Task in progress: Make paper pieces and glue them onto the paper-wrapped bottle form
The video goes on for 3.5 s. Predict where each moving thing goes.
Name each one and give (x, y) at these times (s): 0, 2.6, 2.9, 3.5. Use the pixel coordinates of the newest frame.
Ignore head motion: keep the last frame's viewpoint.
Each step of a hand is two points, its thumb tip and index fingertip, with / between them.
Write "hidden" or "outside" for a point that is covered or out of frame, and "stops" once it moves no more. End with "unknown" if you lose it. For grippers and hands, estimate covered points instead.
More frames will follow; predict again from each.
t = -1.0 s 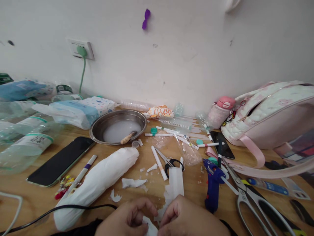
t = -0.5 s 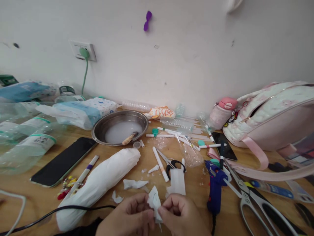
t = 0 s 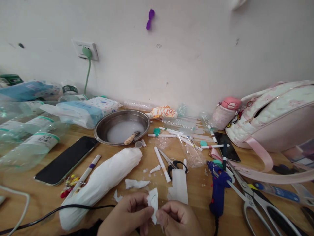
small twisted white paper piece: (153, 204) (153, 211) (148, 213) (149, 210)
left hand: (161, 209)/(154, 216) (164, 214)/(152, 219) (164, 215)/(152, 218) (160, 211)/(153, 218)
right hand: (156, 208)/(159, 221) (157, 207)/(159, 224) (157, 213)/(154, 218) (165, 215)/(156, 215)

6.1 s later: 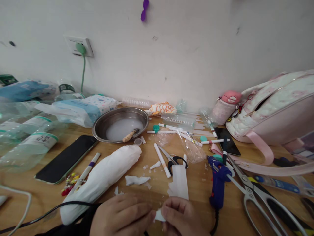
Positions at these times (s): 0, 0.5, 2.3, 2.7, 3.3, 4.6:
small twisted white paper piece: (159, 215) (158, 206) (159, 203) (159, 203) (160, 198) (158, 212)
left hand: (146, 225)/(163, 216) (155, 204)/(148, 216) (146, 213)/(152, 208) (146, 204)/(150, 210) (159, 196)/(150, 207) (156, 215)/(150, 222)
right hand: (157, 206)/(162, 217) (158, 210)/(158, 205) (164, 197)/(168, 213) (164, 203)/(162, 193) (165, 199)/(163, 190) (158, 212)/(157, 220)

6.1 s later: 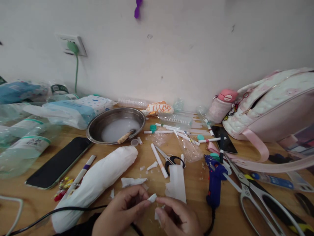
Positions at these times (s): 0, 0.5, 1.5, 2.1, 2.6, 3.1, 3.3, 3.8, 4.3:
small twisted white paper piece: (152, 198) (154, 205) (155, 205) (156, 204) (151, 201) (147, 198) (139, 200) stops
long white tissue strip: (177, 184) (177, 184) (177, 184) (177, 184) (177, 184) (176, 187) (175, 196) (176, 204) (234, 125)
left hand: (154, 201)/(147, 208) (155, 206)/(147, 212) (151, 206)/(145, 214) (149, 204)/(147, 211) (138, 203)/(145, 207) (147, 210)/(144, 211) (147, 209)/(145, 214) (141, 217)/(141, 224) (142, 209)/(141, 213)
right hand: (159, 209)/(154, 201) (155, 204)/(153, 210) (160, 198)/(159, 208) (162, 195)/(166, 211) (164, 194)/(162, 210) (174, 211)/(171, 208) (182, 195)/(177, 192) (190, 217)/(182, 218) (240, 119)/(232, 114)

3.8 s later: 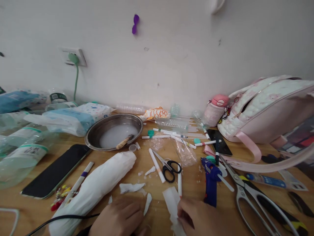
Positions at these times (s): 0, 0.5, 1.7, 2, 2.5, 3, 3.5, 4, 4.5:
long white tissue strip: (173, 206) (222, 128) (200, 131) stops
folded white paper piece: (132, 187) (132, 187) (138, 191) (130, 180) (115, 171) (98, 170) (105, 162) stops
left hand: (140, 221)/(139, 228) (140, 212)/(139, 217) (139, 192)/(143, 195) (119, 173)/(122, 179) (105, 182)/(101, 185) unknown
right hand: (187, 219)/(180, 221) (228, 122)/(221, 118) (204, 209)/(185, 209) (143, 201)/(144, 180) (120, 177)/(120, 165) (104, 168)/(111, 167) (128, 160)/(128, 157) (115, 161)/(114, 159) (117, 160)/(115, 160)

